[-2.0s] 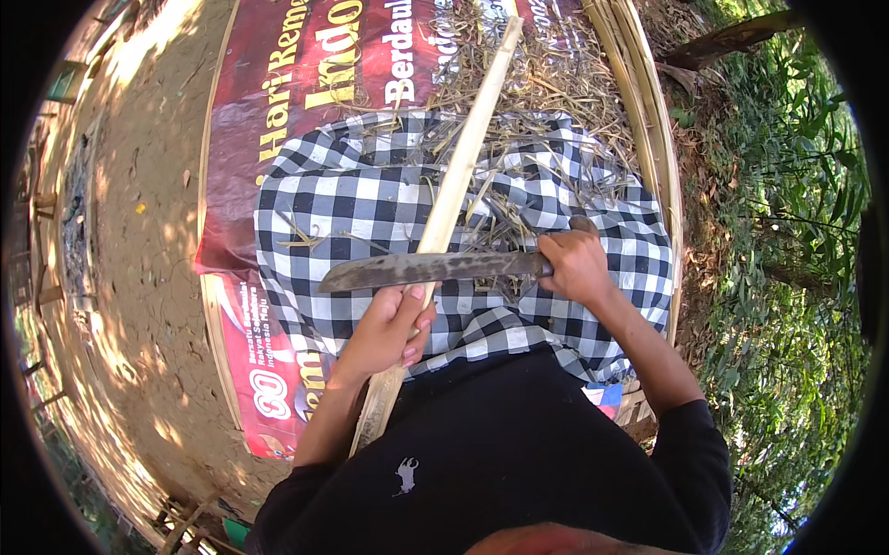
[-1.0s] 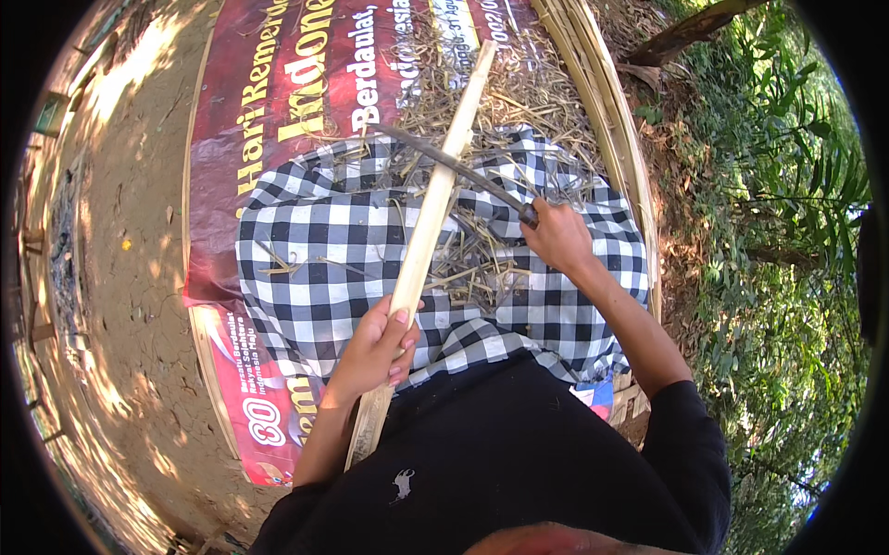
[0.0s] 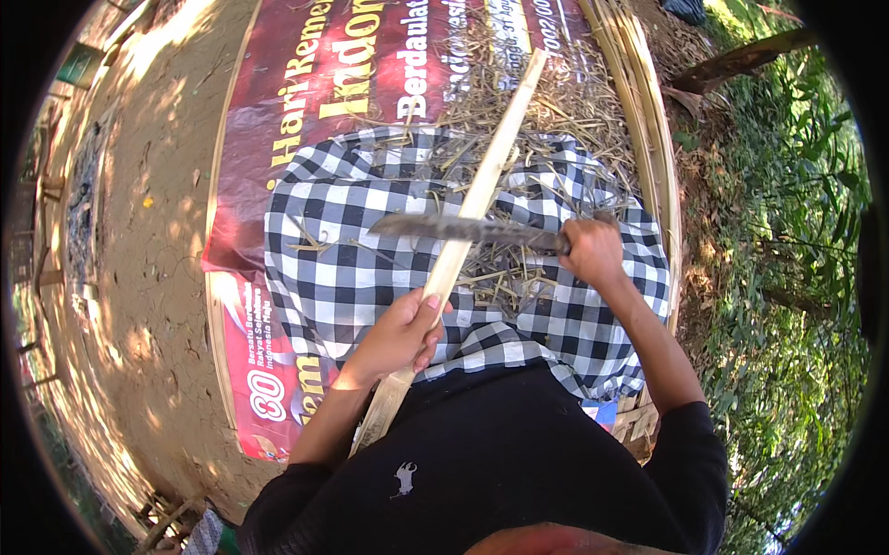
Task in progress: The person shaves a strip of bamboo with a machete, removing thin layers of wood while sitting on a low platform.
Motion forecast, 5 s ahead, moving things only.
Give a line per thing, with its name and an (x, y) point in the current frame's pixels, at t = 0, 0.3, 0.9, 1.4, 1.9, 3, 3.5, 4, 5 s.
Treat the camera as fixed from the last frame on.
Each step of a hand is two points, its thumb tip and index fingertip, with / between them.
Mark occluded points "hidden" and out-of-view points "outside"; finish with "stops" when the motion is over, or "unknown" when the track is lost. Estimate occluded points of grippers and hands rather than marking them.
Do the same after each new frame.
machete: (489, 232) (509, 201) (532, 161) (509, 166) (513, 216) (513, 148) (529, 130) (536, 128) (540, 140)
pale bamboo strip: (457, 246) (434, 274) (477, 243) (453, 253) (474, 259) (441, 253) (430, 266) (431, 304) (448, 272)
left hand: (438, 296)/(450, 315) (432, 294)/(443, 313) (452, 313)/(457, 329) (437, 308)/(443, 322) (447, 333)/(451, 347) (423, 320)/(429, 334) (418, 330)/(426, 340) (430, 326)/(439, 345) (444, 244)/(457, 260)
right hand: (565, 247)/(571, 238) (553, 245)/(565, 238) (585, 205)/(596, 200) (566, 223)/(578, 218) (577, 218)/(585, 211) (570, 207)/(582, 200) (576, 177)/(589, 172) (591, 170)/(599, 161) (579, 181)/(588, 178)

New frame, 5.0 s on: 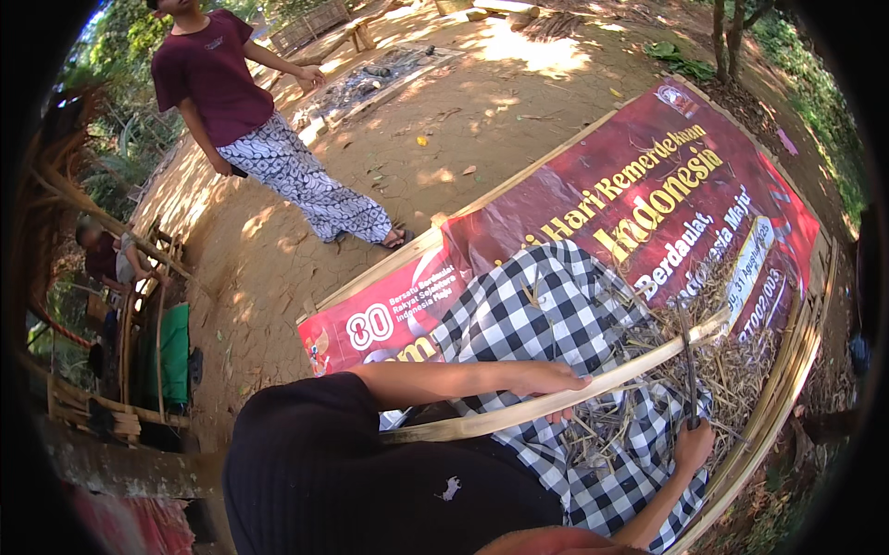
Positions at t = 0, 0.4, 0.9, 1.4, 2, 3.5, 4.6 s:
machete: (690, 375) (681, 362) (679, 376) (678, 356) (591, 400) (664, 364) (677, 372)
pale bamboo strip: (572, 395) (587, 374) (607, 390) (605, 380) (604, 383) (619, 369) (623, 392)
left hand: (592, 376)/(582, 395) (605, 365)/(598, 386) (576, 400)/(563, 421) (569, 394)/(559, 411) (551, 403)/(540, 419) (618, 372)/(618, 378) (640, 387)/(643, 390)
right hand: (688, 423)/(695, 426) (678, 420)/(689, 424) (691, 433)/(699, 433) (685, 425)/(692, 428) (645, 428)/(654, 433) (633, 421)/(630, 444) (632, 398)/(620, 414)

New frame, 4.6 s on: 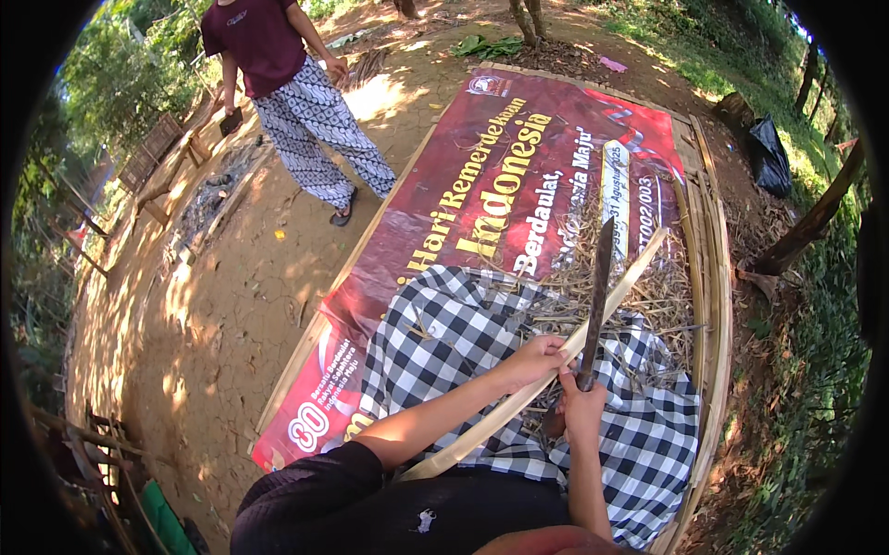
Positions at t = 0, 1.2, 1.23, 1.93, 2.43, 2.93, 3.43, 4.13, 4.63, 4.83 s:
machete: (594, 322) (656, 348) (659, 349) (666, 397) (698, 375) (598, 332) (580, 348) (553, 356) (588, 340) (534, 351)
pale bamboo strip: (556, 366) (564, 267) (565, 269) (598, 293) (589, 285) (555, 322) (569, 352) (564, 367) (546, 374) (528, 367)
left hand: (569, 353)/(575, 354) (552, 265)/(562, 257) (554, 267)/(565, 258) (585, 249)/(585, 242) (607, 212)/(612, 215) (583, 307)/(579, 318) (556, 370)/(556, 377) (547, 385)/(548, 394) (539, 384)/(541, 392) (523, 377)/(528, 388)
right hand: (566, 367)/(564, 385) (638, 423)/(640, 428) (640, 423)/(642, 428) (641, 451)/(635, 447) (667, 436)/(664, 436) (629, 398)/(645, 402) (627, 385)/(635, 377) (603, 388)/(613, 379) (636, 366)/(643, 360) (587, 389)/(596, 381)

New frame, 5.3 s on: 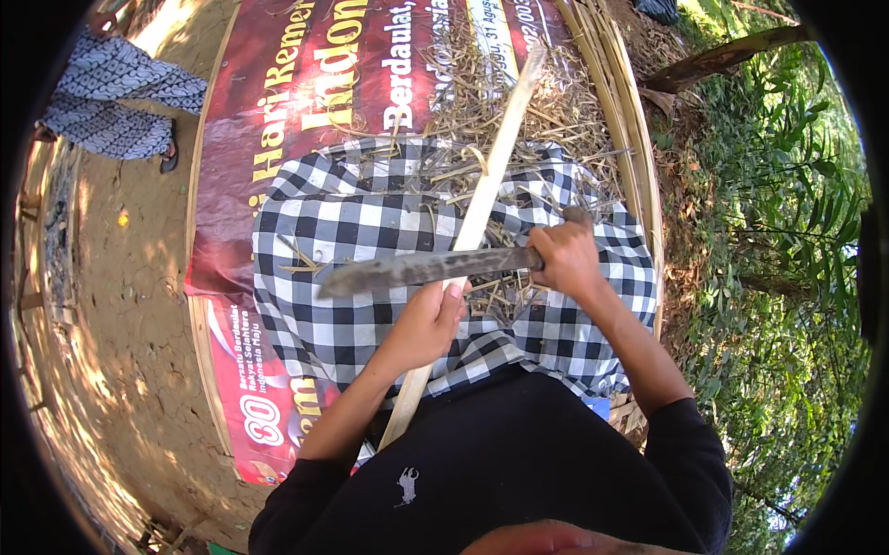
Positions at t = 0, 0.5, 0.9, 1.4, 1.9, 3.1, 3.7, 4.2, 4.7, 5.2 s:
machete: (451, 264) (500, 207) (531, 172) (513, 179) (518, 162) (513, 163) (532, 182) (571, 164) (435, 293) (469, 259)
pale bamboo strip: (467, 244) (495, 269) (498, 273) (459, 274) (455, 257) (478, 264) (486, 242) (440, 227) (462, 221) (477, 208)
left hand: (461, 282)/(469, 287) (475, 315)/(481, 315) (476, 321)/(480, 325) (456, 321)/(465, 325) (444, 323)/(453, 324) (450, 353)/(457, 354) (450, 350)/(458, 343) (413, 298)/(434, 306) (440, 296)/(452, 291) (462, 283)/(455, 302)
right hand: (543, 241)/(552, 230) (569, 228)/(572, 219) (575, 218)/(582, 214) (572, 233)/(579, 223) (568, 226)/(581, 215) (582, 194)/(586, 192) (604, 206)/(606, 199) (601, 242)/(606, 245) (526, 312)/(531, 294) (535, 254)/(546, 238)

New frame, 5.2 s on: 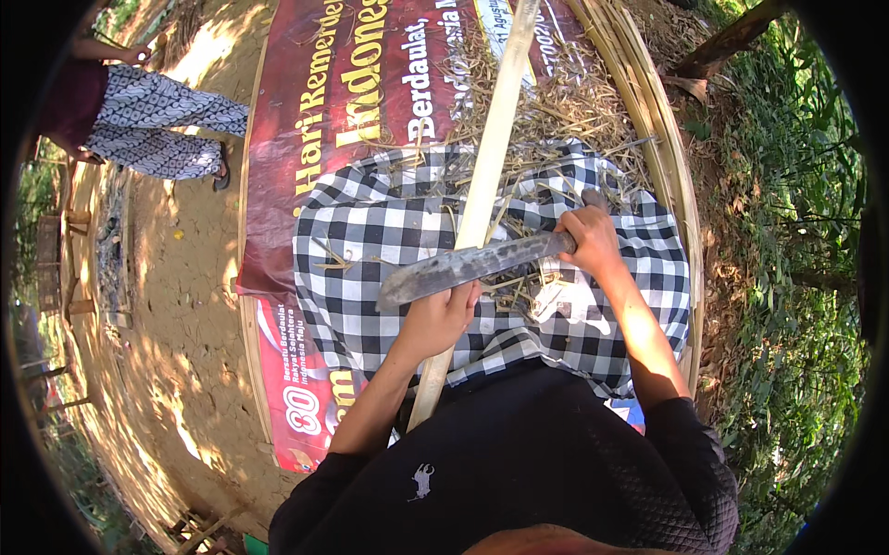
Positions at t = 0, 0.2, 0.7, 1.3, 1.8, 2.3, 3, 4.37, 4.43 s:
machete: (489, 259) (450, 262) (450, 256) (462, 185) (435, 275) (485, 242) (473, 241) (462, 242) (461, 243)
pale bamboo strip: (479, 208) (438, 210) (463, 222) (420, 236) (433, 256) (471, 266) (459, 285) (461, 221) (460, 222)
left hand: (468, 279)/(465, 298) (442, 260)/(448, 289) (462, 271)/(464, 299) (420, 292)/(435, 280) (443, 295)/(448, 305) (479, 255)/(489, 251) (442, 360)/(453, 341) (452, 287)/(470, 295) (447, 280)/(467, 288)
right hand: (554, 252)/(562, 235) (537, 276)/(540, 260) (524, 256)/(527, 232) (548, 215)/(556, 210) (518, 287)/(520, 276) (555, 279)/(564, 276) (548, 276)/(560, 270) (527, 301)/(543, 290) (523, 296)/(540, 288)

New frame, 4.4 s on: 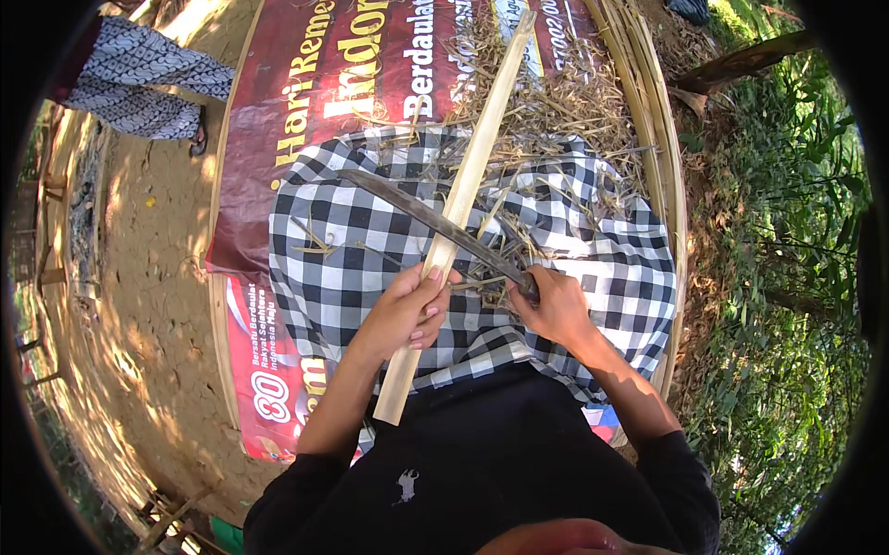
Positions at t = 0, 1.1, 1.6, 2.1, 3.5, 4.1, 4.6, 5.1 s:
machete: (451, 232) (481, 175) (465, 271) (528, 150) (532, 166) (553, 130) (518, 196) (534, 185)
pale bamboo strip: (457, 211) (458, 227) (460, 240) (464, 245) (458, 269) (447, 265) (457, 259) (459, 244)
left hand: (438, 273)/(458, 282) (444, 282)/(460, 299) (442, 302)/(457, 320) (431, 321)/(445, 338) (392, 381)/(404, 397) (384, 393)/(397, 406) (389, 379)/(345, 403) (494, 241)/(462, 221)
right hand: (513, 293)/(531, 286) (547, 235)/(559, 228) (561, 259)/(565, 246) (574, 198)/(583, 196) (598, 183)/(606, 176) (602, 178)/(610, 172) (590, 236)/(597, 228) (590, 242)/(598, 239)

